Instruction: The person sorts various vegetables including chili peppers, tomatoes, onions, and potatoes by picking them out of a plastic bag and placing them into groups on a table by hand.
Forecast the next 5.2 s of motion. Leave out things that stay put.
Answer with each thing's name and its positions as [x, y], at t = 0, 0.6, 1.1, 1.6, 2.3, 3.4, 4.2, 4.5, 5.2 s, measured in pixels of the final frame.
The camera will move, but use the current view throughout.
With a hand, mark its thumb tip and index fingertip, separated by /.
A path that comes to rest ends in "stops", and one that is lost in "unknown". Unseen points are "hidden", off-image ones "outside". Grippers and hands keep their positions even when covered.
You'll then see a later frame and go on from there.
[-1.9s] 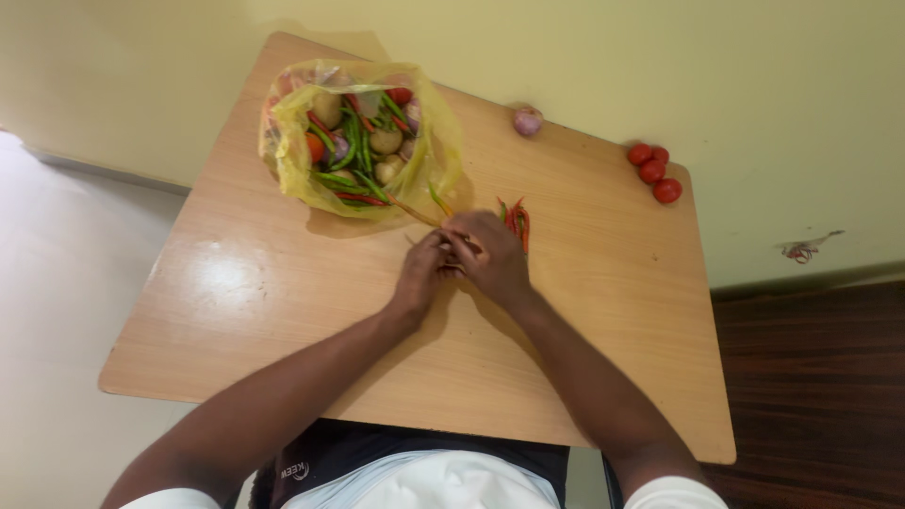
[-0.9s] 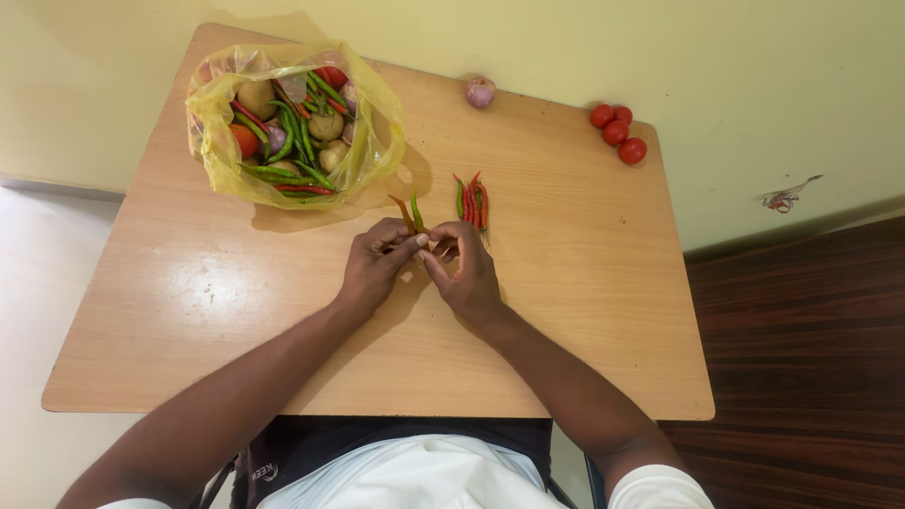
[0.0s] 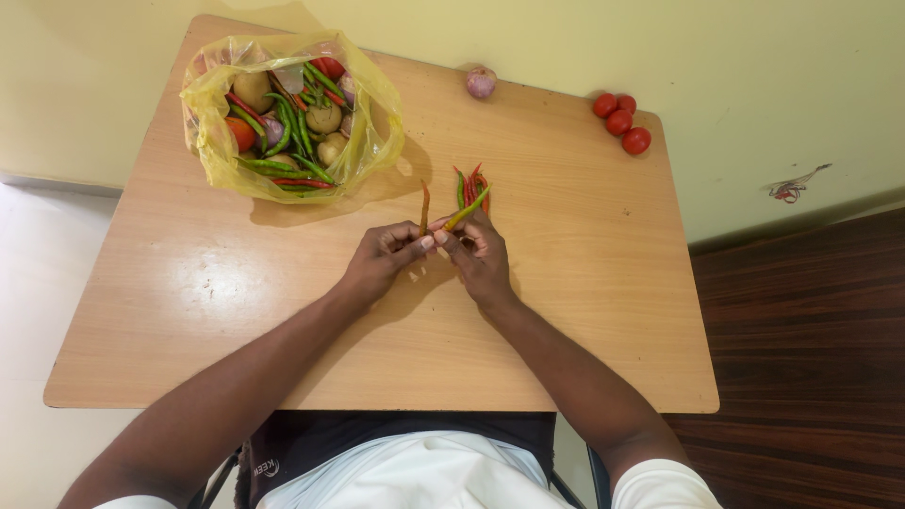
brownish orange chili pepper: [426, 208] [417, 227] [419, 231] [422, 226] [425, 212] [433, 219] [417, 208] stops
right hand: [439, 234]/[434, 230] [441, 236]/[433, 233] [438, 235]/[433, 236] [447, 229]/[441, 230] [477, 207]/[466, 207] [467, 208]/[464, 215] [437, 236]/[429, 233] [450, 223]/[442, 224] [458, 218]/[454, 217]

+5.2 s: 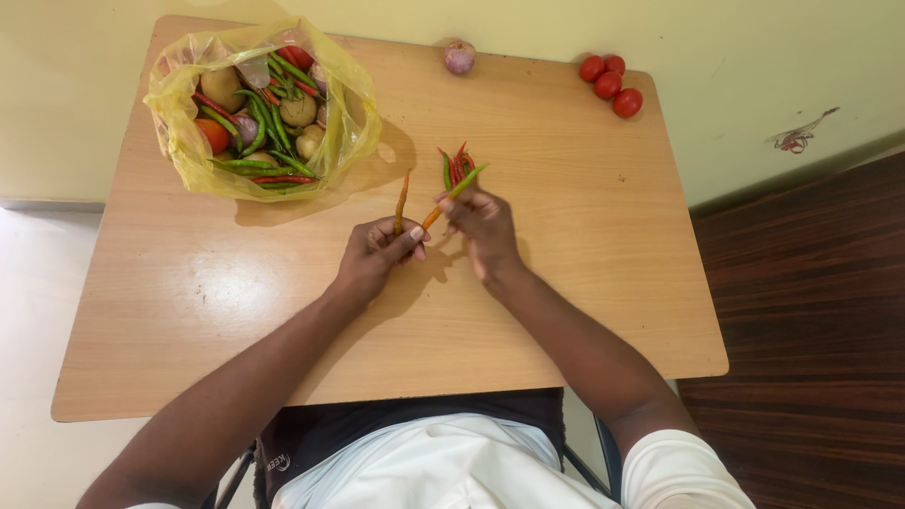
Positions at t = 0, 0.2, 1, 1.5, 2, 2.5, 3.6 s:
green and orange chili pepper: [452, 194] [451, 192] [448, 203] [449, 204] [449, 210] [441, 213] [451, 211]
brownish orange chili pepper: [402, 202] [399, 201] [406, 205] [415, 208] [417, 209] stops
right hand: [443, 204]/[440, 204] [431, 220]/[426, 215] [445, 205]/[438, 210] [451, 202]/[445, 206] [454, 199]/[447, 201] [446, 206]/[441, 205] [453, 197]/[459, 209]

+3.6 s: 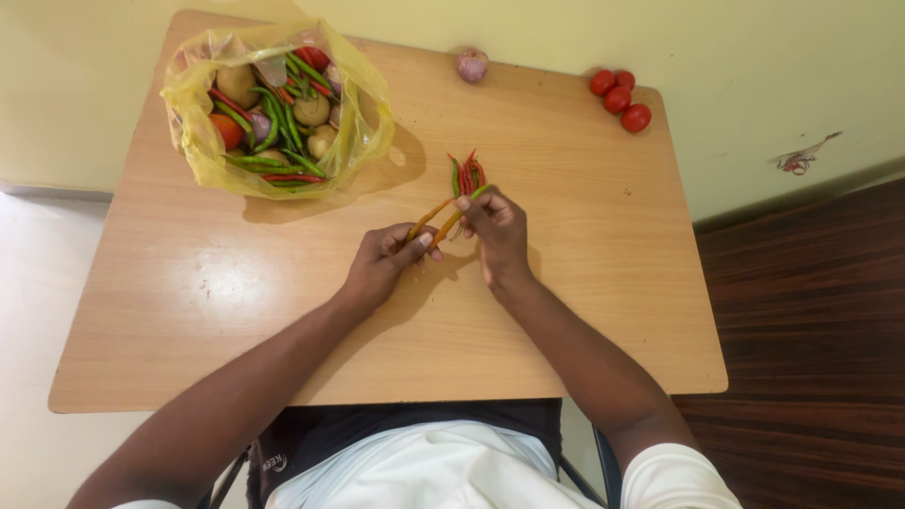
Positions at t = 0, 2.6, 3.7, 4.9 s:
green and orange chili pepper: [457, 215] [461, 206] [435, 186] [460, 185]
brownish orange chili pepper: [428, 216] [426, 212] [397, 195] [410, 199]
left hand: [426, 237]/[439, 241] [426, 228]/[435, 243] [407, 220]/[417, 216] [413, 227]/[427, 227]
right hand: [459, 201]/[465, 214] outside [446, 211]/[449, 186] [425, 214]/[425, 210]

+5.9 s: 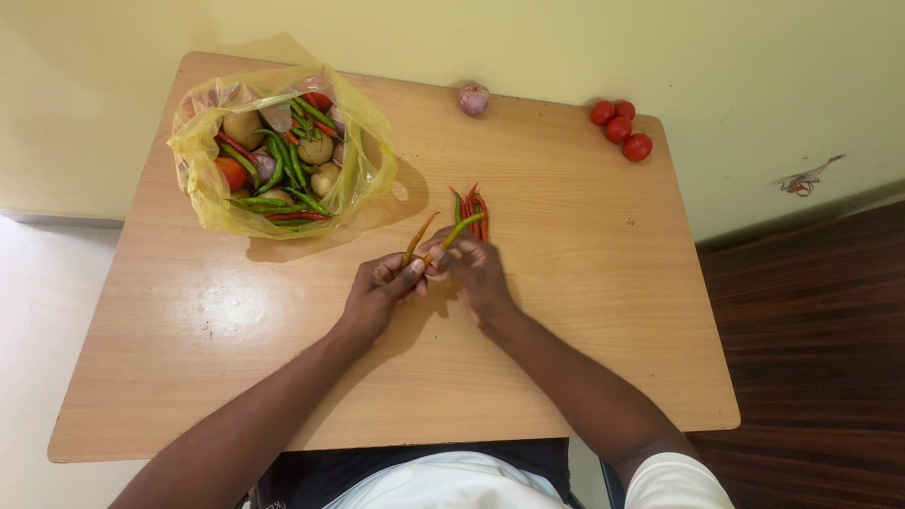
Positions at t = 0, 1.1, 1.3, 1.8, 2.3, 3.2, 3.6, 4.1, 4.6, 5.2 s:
green and orange chili pepper: [452, 235] [446, 226] [452, 235] [452, 231] [452, 238] [456, 228] [449, 226] [457, 229] [459, 236] [521, 195]
right hand: [440, 246]/[434, 249] [429, 257]/[421, 257] [454, 230]/[451, 237] [444, 238]/[441, 240] [462, 225]/[455, 226] [438, 245]/[429, 248] [433, 250]/[426, 249] [431, 253]/[426, 238] [469, 221]/[456, 221] [504, 209]/[513, 187]

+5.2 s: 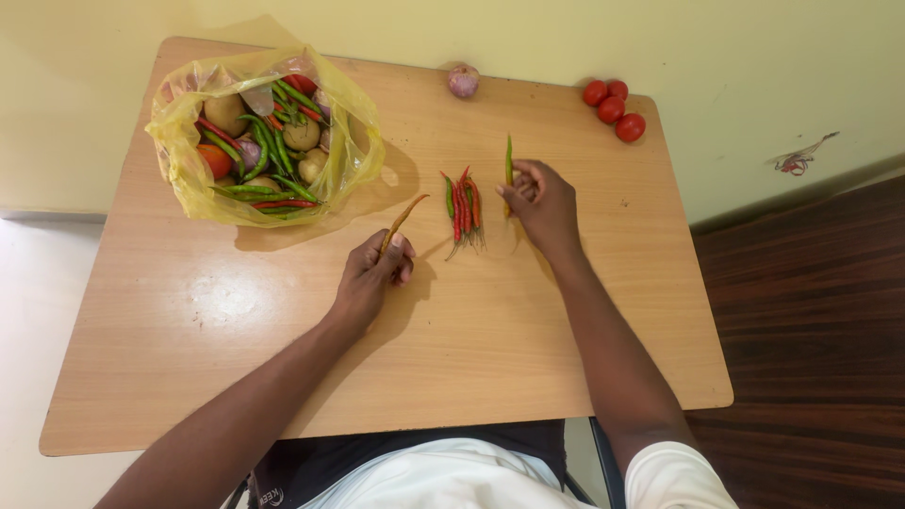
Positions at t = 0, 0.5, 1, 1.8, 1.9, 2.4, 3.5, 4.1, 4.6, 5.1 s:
green and orange chili pepper: [509, 173] [474, 201] stops
brownish orange chili pepper: [400, 219] [403, 211] [403, 229] [436, 217] [431, 219] [444, 218] [427, 206] [437, 230] [434, 224] [433, 231]
left hand: [399, 236]/[411, 257] [392, 234]/[405, 256] [415, 259]/[412, 258] [405, 245]/[426, 251] [407, 245]/[423, 252] [418, 257]/[421, 260] [414, 256]/[421, 255] [418, 258]/[423, 258] [413, 254]/[421, 252] [418, 261]/[417, 254]
right hand: [494, 189]/[503, 167] [494, 189]/[487, 187] [415, 239]/[419, 237] [437, 220]/[433, 215] [427, 229]/[422, 221] [456, 205]/[443, 209] [427, 233]/[418, 236] [446, 219]/[436, 215] [432, 229]/[425, 229] [430, 237]/[424, 235]

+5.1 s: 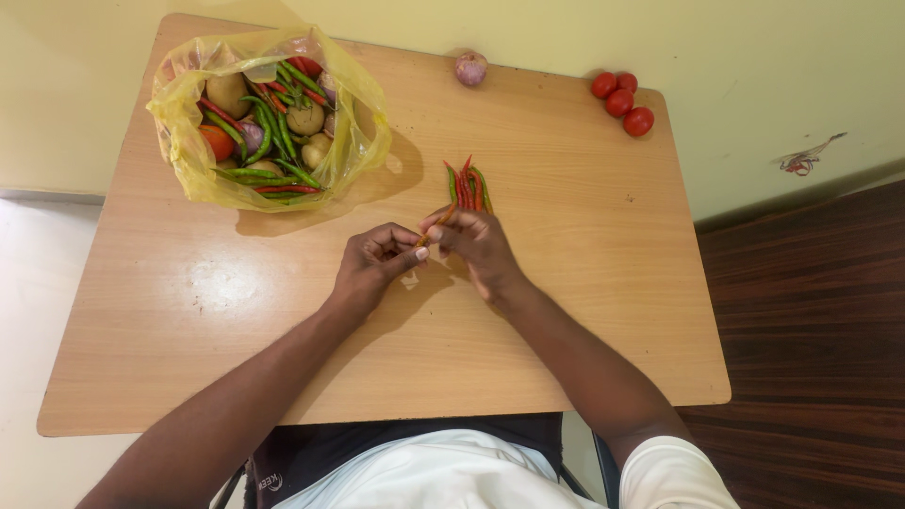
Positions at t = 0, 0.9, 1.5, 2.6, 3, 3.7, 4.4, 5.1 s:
brownish orange chili pepper: [438, 225] [451, 207] [446, 206] [440, 212] [441, 219] [430, 199] [427, 196] [430, 220]
left hand: [423, 254]/[421, 247] [411, 238]/[429, 241] [411, 239]/[430, 244] [418, 249]/[433, 250] [422, 254]/[419, 250] [419, 247]/[427, 249] stops
right hand: [436, 230]/[430, 228] [437, 220]/[428, 218] [439, 219]/[428, 220] [426, 230]/[417, 234] [445, 212]/[437, 208] [423, 236]/[410, 239] [421, 235]/[410, 238] [435, 224]/[426, 224]

